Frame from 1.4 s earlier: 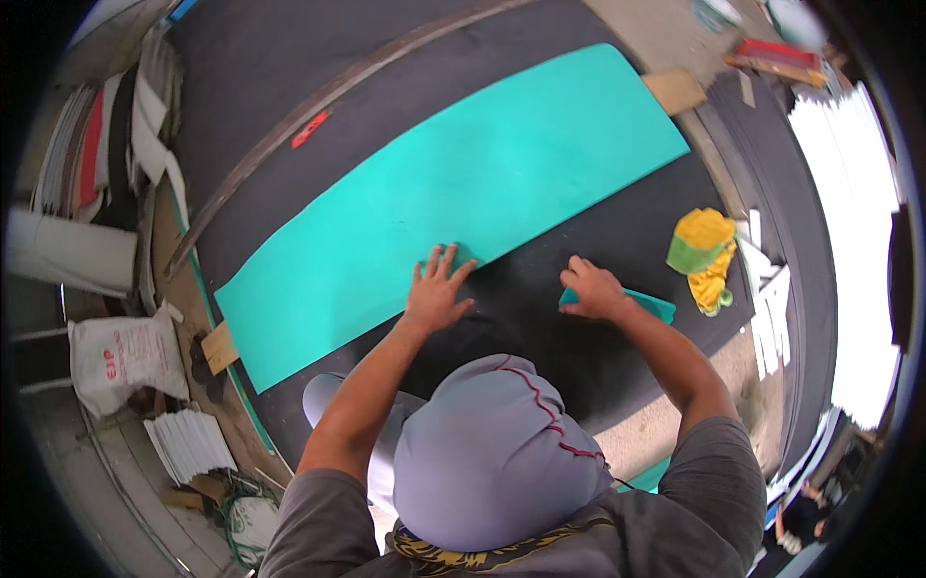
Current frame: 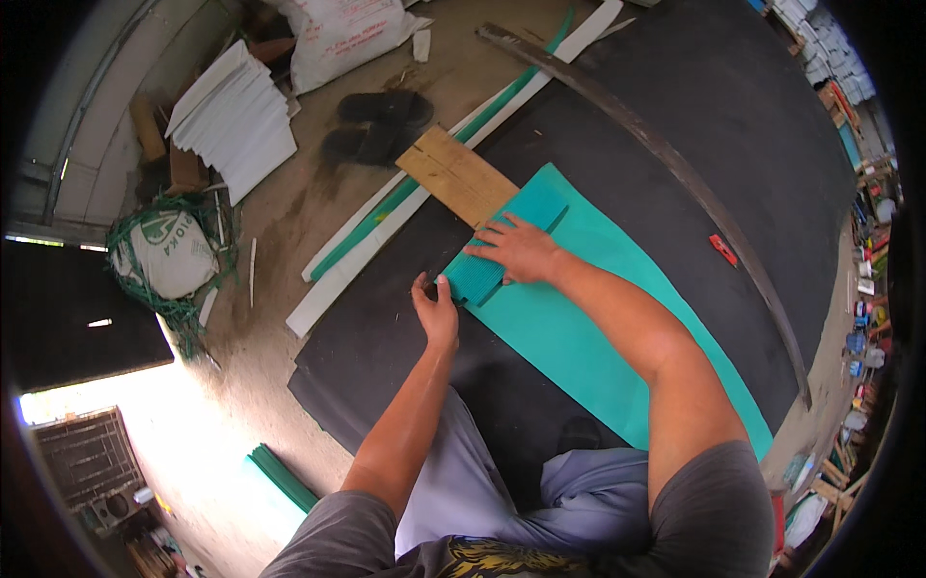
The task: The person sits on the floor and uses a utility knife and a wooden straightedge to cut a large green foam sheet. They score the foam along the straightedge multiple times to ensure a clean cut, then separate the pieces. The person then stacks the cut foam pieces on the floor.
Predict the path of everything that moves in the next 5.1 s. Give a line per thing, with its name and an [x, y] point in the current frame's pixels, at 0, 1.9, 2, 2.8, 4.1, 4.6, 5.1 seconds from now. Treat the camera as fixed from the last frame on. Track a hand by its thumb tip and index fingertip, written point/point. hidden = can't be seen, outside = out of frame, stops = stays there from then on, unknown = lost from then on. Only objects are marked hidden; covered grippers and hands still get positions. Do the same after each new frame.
large green foam sheet: [615, 325] [615, 325] [615, 325] [615, 325] [604, 372] [609, 386] [595, 388]
small teal notched foam template: [506, 246] [491, 254] [489, 252] [495, 252] [469, 230] [450, 221] [456, 232]
left hand: [438, 274]/[428, 272] [416, 293]/[436, 284] [416, 293]/[436, 284] [424, 294]/[440, 281] [481, 227]/[445, 219] [469, 213]/[427, 202] [473, 224]/[440, 212]
right hand: [509, 281]/[466, 251] [521, 192]/[542, 165] [521, 192]/[543, 165] [523, 191]/[544, 162] [667, 322]/[680, 324] [676, 348]/[687, 353] [678, 351]/[692, 345]

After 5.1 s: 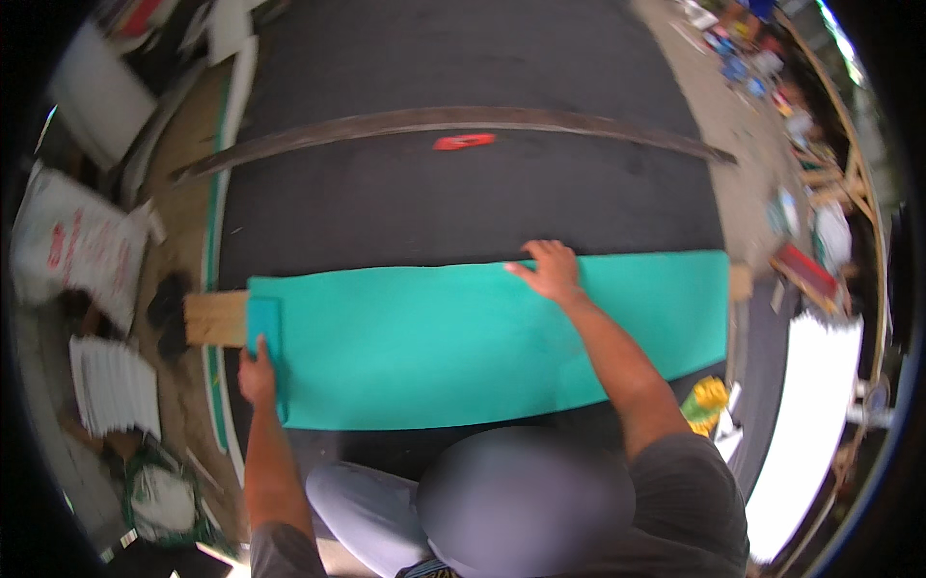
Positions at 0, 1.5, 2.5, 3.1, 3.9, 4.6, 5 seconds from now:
small teal notched foam template: [265, 350] [282, 350] [282, 352] [281, 353] [281, 349] [395, 322] [611, 413]
red utility knife: [464, 142] [275, 300] [276, 303] [275, 305] [312, 293] [468, 248] [699, 283]
left hand: [263, 337]/[248, 344] [282, 345]/[269, 329] [281, 344]/[268, 328] [282, 344]/[268, 328] [286, 343]/[265, 327] [444, 332]/[415, 267] [610, 408]/[568, 376]
right hand: [509, 267]/[527, 245] [311, 301]/[278, 292] [309, 305]/[276, 296] [300, 305]/[278, 292] [340, 298]/[322, 279] [463, 273]/[466, 258] [664, 321]/[655, 304]

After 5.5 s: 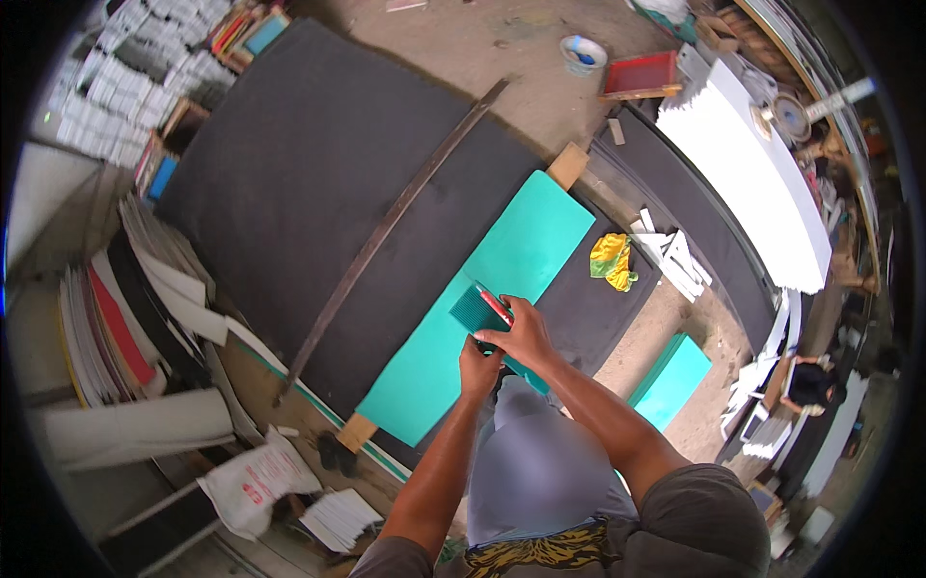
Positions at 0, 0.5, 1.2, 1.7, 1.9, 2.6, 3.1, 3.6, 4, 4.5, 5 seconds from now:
small teal notched foam template: [495, 332] [549, 220] [576, 185] [568, 205] [569, 210] stops
red utility knife: [493, 302] [533, 202] [573, 188] [577, 206] [578, 208] [599, 232] stops
left hand: [506, 341]/[494, 334] [511, 224]/[515, 220] [536, 171]/[526, 163] [542, 192]/[537, 189] [544, 198]/[538, 196] [546, 193]/[538, 189] [544, 194]/[542, 180] [542, 194]/[548, 183] stops
right hand: [483, 330]/[510, 295] [524, 232]/[545, 195] [583, 205]/[583, 197] [576, 211]/[579, 210] [576, 214]/[580, 213] [593, 229]/[599, 235] [594, 230]/[595, 238] [594, 229]/[593, 238] [594, 229]/[591, 238] [589, 227]/[587, 235] [587, 234]/[592, 238]

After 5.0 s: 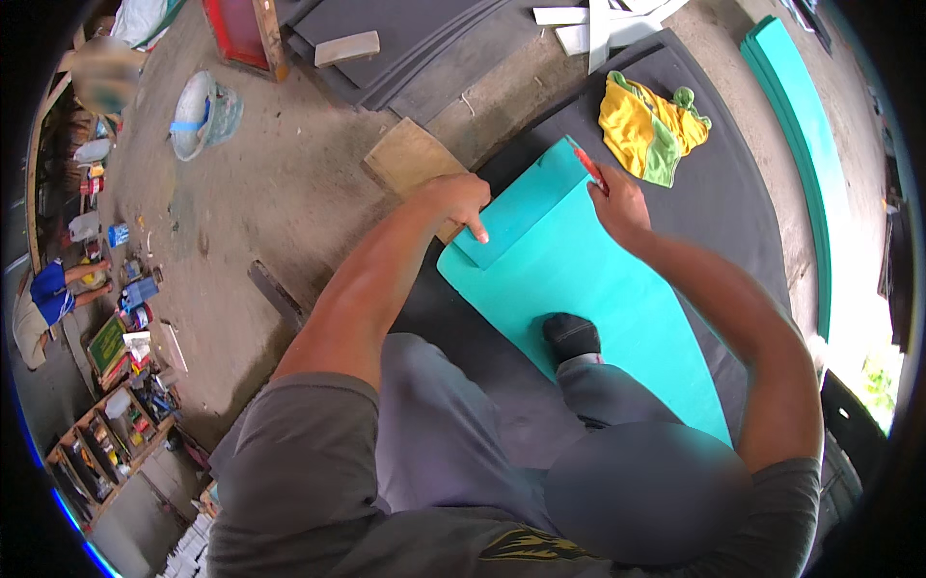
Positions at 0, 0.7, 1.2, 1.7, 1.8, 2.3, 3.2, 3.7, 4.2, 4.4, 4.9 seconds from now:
small teal notched foam template: [524, 202] [526, 198] [523, 200] [525, 198] [526, 198] [527, 193] [646, 176] [662, 191] stops
red utility knife: [589, 165] [476, 261] [474, 263] [473, 261] [472, 260] [523, 266] [703, 233] [666, 314] [665, 296] [636, 307] [606, 398]
left hand: [477, 243]/[465, 215] [483, 237]/[469, 212] [483, 237]/[471, 211] [482, 235]/[472, 209] [481, 235]/[474, 208] [482, 231]/[472, 207] [528, 268]/[539, 228] [528, 254]/[539, 213] [522, 245]/[533, 210] [513, 240]/[521, 209] [560, 361]/[574, 329]
right hand: [584, 184]/[589, 167] [493, 289]/[473, 254] [492, 292]/[473, 257] [490, 295]/[470, 253] [489, 295]/[469, 253] [538, 280]/[543, 269] [685, 219]/[688, 224] [663, 319]/[662, 323] [661, 300]/[676, 286] [630, 320]/[644, 313] [609, 401]/[615, 400]

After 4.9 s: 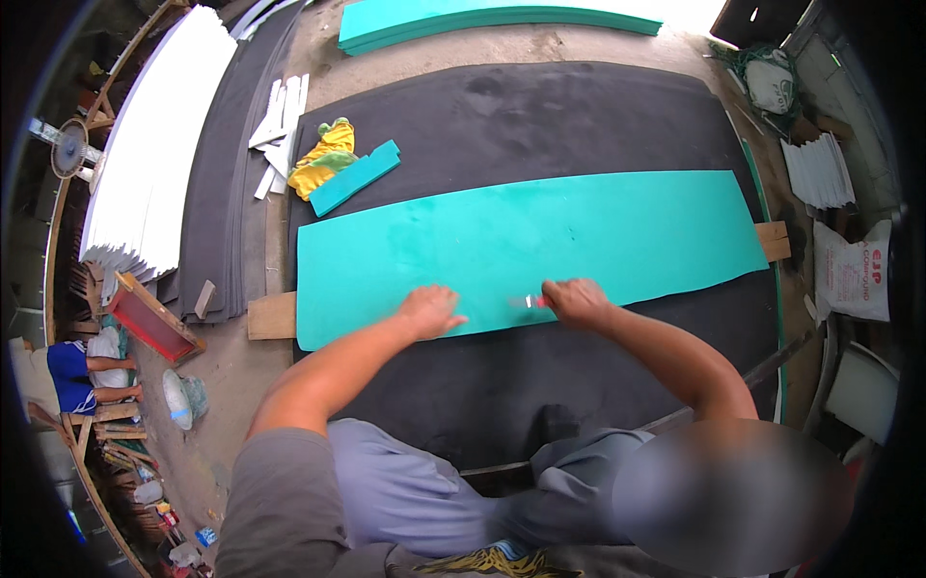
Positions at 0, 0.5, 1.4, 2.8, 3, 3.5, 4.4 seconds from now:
large green foam sheet: [535, 250] [535, 250] outside [558, 285] [560, 298] [568, 316] [570, 319]
red utility knife: [540, 302] [473, 188] outside [620, 183] [606, 229] [703, 338] [642, 266]
left hand: [463, 326]/[451, 299] [502, 344]/[481, 358] [449, 158]/[460, 144] [545, 175]/[528, 178] [538, 228]/[522, 233] [540, 246]/[532, 248] [523, 283]/[496, 244]
right hand: [544, 300]/[552, 294] [485, 192]/[487, 181] outside [609, 193]/[632, 187] [600, 237]/[616, 226] [691, 325]/[711, 348] [638, 270]/[655, 247]

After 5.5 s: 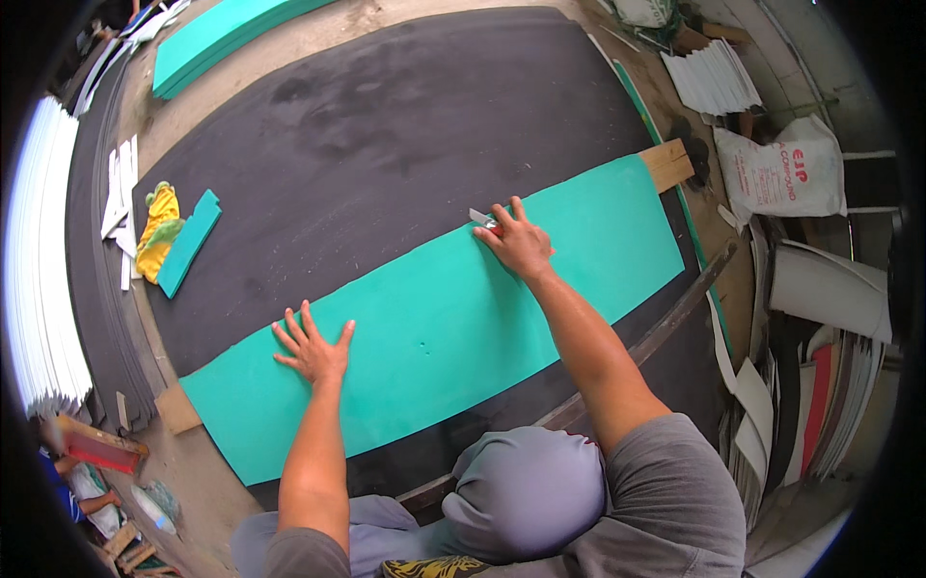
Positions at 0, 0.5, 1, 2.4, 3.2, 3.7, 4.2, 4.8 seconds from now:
red utility knife: [489, 223] [514, 217] [520, 223] [544, 392] [528, 302] [513, 238] [527, 231] [534, 234]
long dark straightedge: [557, 419] [557, 419] [557, 419] [557, 419] [464, 367] [426, 287] [462, 268] [458, 274]
left hand: [351, 326]/[302, 303] [361, 321]/[318, 290] [361, 331]/[323, 299] [428, 460]/[407, 432] [362, 396]/[339, 368] [351, 330]/[322, 291] [352, 341]/[318, 299] [356, 348]/[322, 304]
right hand: [477, 231]/[495, 210] [500, 224]/[515, 205] [506, 229]/[520, 208] [542, 404]/[535, 374] [550, 308]/[550, 281] [516, 244]/[512, 217] [524, 252]/[533, 217] [532, 256]/[535, 223]

